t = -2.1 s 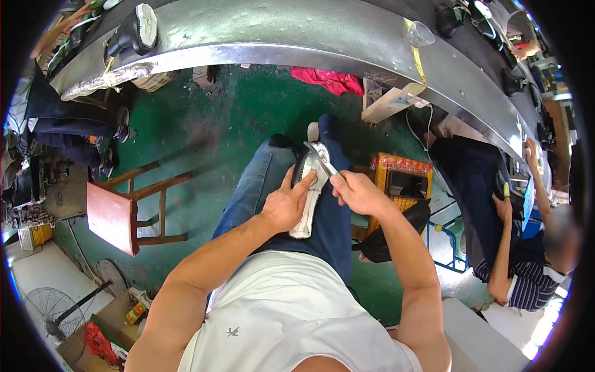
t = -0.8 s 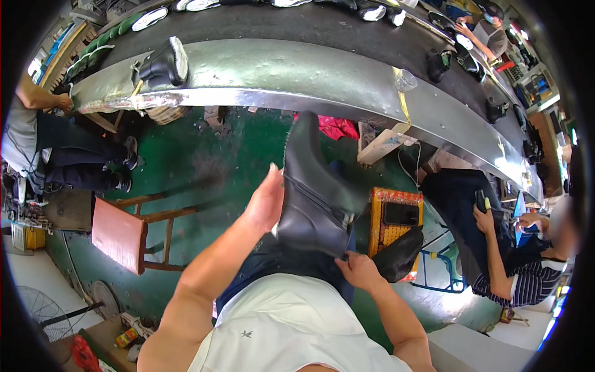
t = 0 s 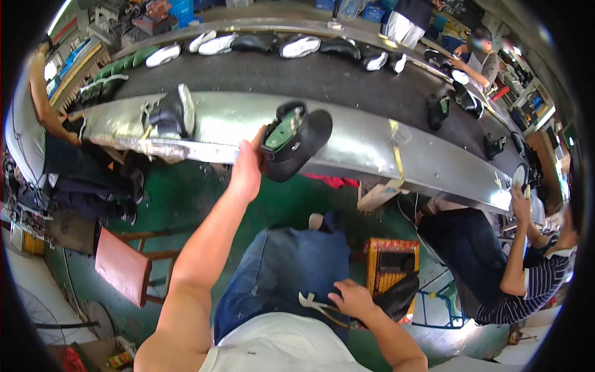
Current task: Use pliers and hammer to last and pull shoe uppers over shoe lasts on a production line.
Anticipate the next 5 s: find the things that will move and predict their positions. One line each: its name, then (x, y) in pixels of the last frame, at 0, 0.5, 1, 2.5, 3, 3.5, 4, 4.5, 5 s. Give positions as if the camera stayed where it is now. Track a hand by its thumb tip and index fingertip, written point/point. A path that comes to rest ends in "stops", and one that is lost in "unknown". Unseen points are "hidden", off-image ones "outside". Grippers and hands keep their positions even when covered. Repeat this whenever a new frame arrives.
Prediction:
metal lasting pliers: (321, 308) (321, 308) (321, 308) (308, 221) (333, 242) (306, 284) (298, 270) (309, 275) (309, 262)
black ankle boot on last: (294, 141) (325, 82) (341, 85) stops
black boot, insole marked 2: (173, 113) (173, 113) (173, 113) (298, 273) (300, 278) (271, 282) (267, 280) (271, 280) (276, 275)
left hand: (261, 143)/(279, 132) (326, 95)/(305, 86) (231, 106)/(222, 85) (297, 248)/(299, 240) (305, 250)/(315, 240) (268, 269)/(264, 241) (264, 260)/(266, 243) (269, 259)/(271, 243) (263, 288)/(265, 268)
right hand: (331, 297)/(337, 286) (333, 281)/(339, 276) (339, 282)/(346, 275) (317, 246)/(323, 236) (330, 266)/(328, 264) (301, 310)/(297, 300) (293, 288)/(297, 281) (305, 299)/(309, 297) (289, 290)/(302, 283)

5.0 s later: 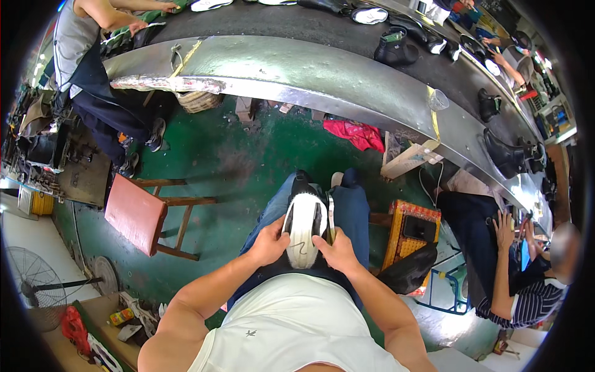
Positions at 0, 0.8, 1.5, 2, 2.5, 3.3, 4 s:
metal lasting pliers: (332, 216) (347, 245) (329, 243) (348, 227) (343, 209) (371, 239) (360, 247)
black boot, insole marked 2: (304, 221) (338, 227) (331, 220) (336, 220) (333, 222) (338, 210) (342, 227)
left hand: (287, 236)/(290, 215) (327, 249)/(320, 216) (308, 210)/(312, 210) (325, 226)/(326, 206) (327, 233)/(332, 209) (315, 237)/(314, 199) (329, 212)/(332, 210)
right hand: (315, 239)/(327, 234) (357, 263)/(360, 245) (334, 259)/(339, 248) (356, 243)/(360, 236) (349, 225)/(354, 227) (371, 247)/(361, 252) (365, 269)/(363, 254)

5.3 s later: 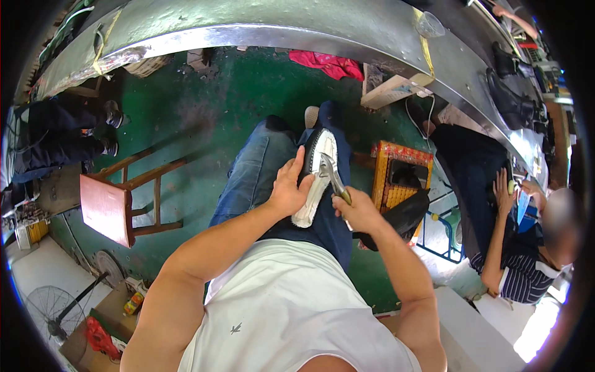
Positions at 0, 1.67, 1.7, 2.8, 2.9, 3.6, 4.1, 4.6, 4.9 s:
metal lasting pliers: (335, 179) (327, 217) (329, 218) (345, 198) (346, 198) (457, 84) (461, 59) (465, 68) (463, 70)
black boot, insole marked 2: (315, 176) (315, 181) (316, 183) (310, 165) (306, 159) outside outside outside outside
left hand: (311, 180)/(303, 149) (315, 193)/(298, 156) (310, 201)/(296, 162) (283, 140)/(319, 150) (278, 139)/(315, 148) (273, 15)/outside outside outside outside
right hand: (335, 201)/(338, 201) (335, 233)/(341, 231) (335, 232)/(342, 232) (349, 203)/(339, 211) (349, 202)/(340, 211) (447, 93)/(455, 90) (460, 75)/(470, 73) (461, 79)/(471, 76) (460, 80)/(469, 75)

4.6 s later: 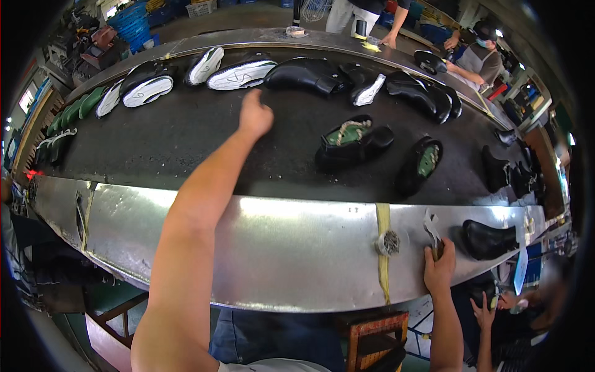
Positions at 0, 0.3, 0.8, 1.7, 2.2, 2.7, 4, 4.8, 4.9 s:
metal lasting pliers: (433, 232) (431, 238) (430, 241) (331, 354) outside outside outside outside outside
black boot, insole marked 5: (303, 75) (303, 75) (301, 74) (173, 248) (173, 248) (173, 248) outside outside outside
black boot with white insole: (241, 73) (236, 74) (269, 58) (127, 222) stops
left hand: (260, 107)/(255, 92) (221, 80)/(213, 79) (283, 82)/(262, 77) (190, 324)/(172, 311) outside/(187, 371) (171, 334)/(144, 307) outside outside outside
right hand: (427, 250)/(440, 239) (426, 254)/(437, 243) (425, 256)/(435, 245) (329, 366)/(339, 355) outside outside outside outside outside

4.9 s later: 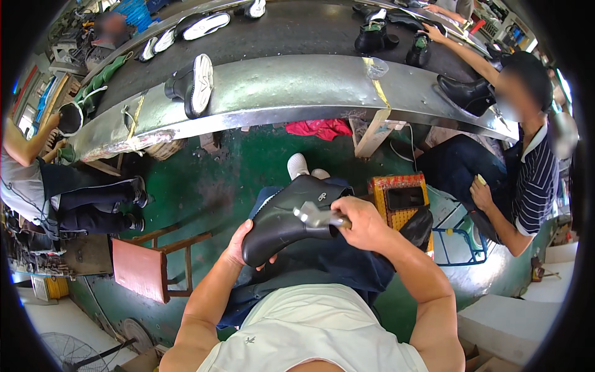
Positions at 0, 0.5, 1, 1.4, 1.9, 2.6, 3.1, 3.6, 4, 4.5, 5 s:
metal lasting pliers: (322, 218) (332, 201) (335, 217) (357, 185) (355, 180) (371, 201) (357, 187) (345, 188) (350, 198) (339, 223) (324, 205)
black boot, insole marked 5: (289, 216) (292, 220) (299, 218) (304, 216) (305, 216) (317, 233) (328, 224) (319, 217) (311, 223) stops
left hand: (245, 217)/(281, 226) (250, 219)/(280, 229) (261, 218)/(287, 228) (265, 220)/(290, 230) (271, 222)/(293, 231) (316, 244)/(302, 218) (330, 218)/(321, 182) (323, 208)/(312, 176) (313, 205)/(312, 184) (315, 200)/(311, 182) (305, 197)/(305, 183)
right hand: (336, 225)/(335, 211) (335, 221)/(337, 207) (344, 223)/(345, 209) (352, 218)/(351, 211) (347, 210)/(350, 204) (356, 212)/(358, 213) (336, 217)/(346, 200) (326, 219)/(338, 197) (341, 221)/(339, 211) (337, 236)/(331, 233) (329, 222)/(331, 217)

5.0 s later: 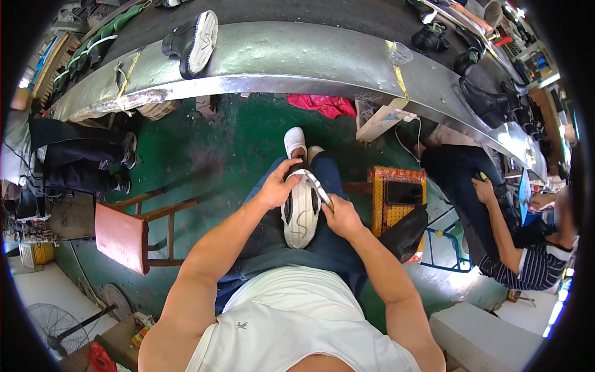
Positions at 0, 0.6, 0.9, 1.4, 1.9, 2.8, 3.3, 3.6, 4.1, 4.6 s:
metal lasting pliers: (319, 189) (328, 199) (328, 197) (326, 236) (311, 238) (312, 231) (320, 211) (321, 211) (315, 191) (318, 217)
left hand: (299, 178)/(302, 162) (304, 179)/(305, 164) (301, 195)/(294, 177) (301, 233)/(287, 195) (305, 242)/(286, 202) (282, 206)/(292, 207) (293, 210)/(289, 199) (299, 219)/(294, 198) (304, 223)/(306, 203) (304, 233)/(286, 207)
right hand: (322, 208)/(325, 203) (331, 220)/(336, 222) (327, 215)/(333, 216) (336, 252)/(334, 235) (330, 252)/(330, 243) (317, 249)/(321, 239) (335, 230)/(336, 213) (332, 226)/(335, 215) (325, 202)/(335, 205) (328, 229)/(336, 235)

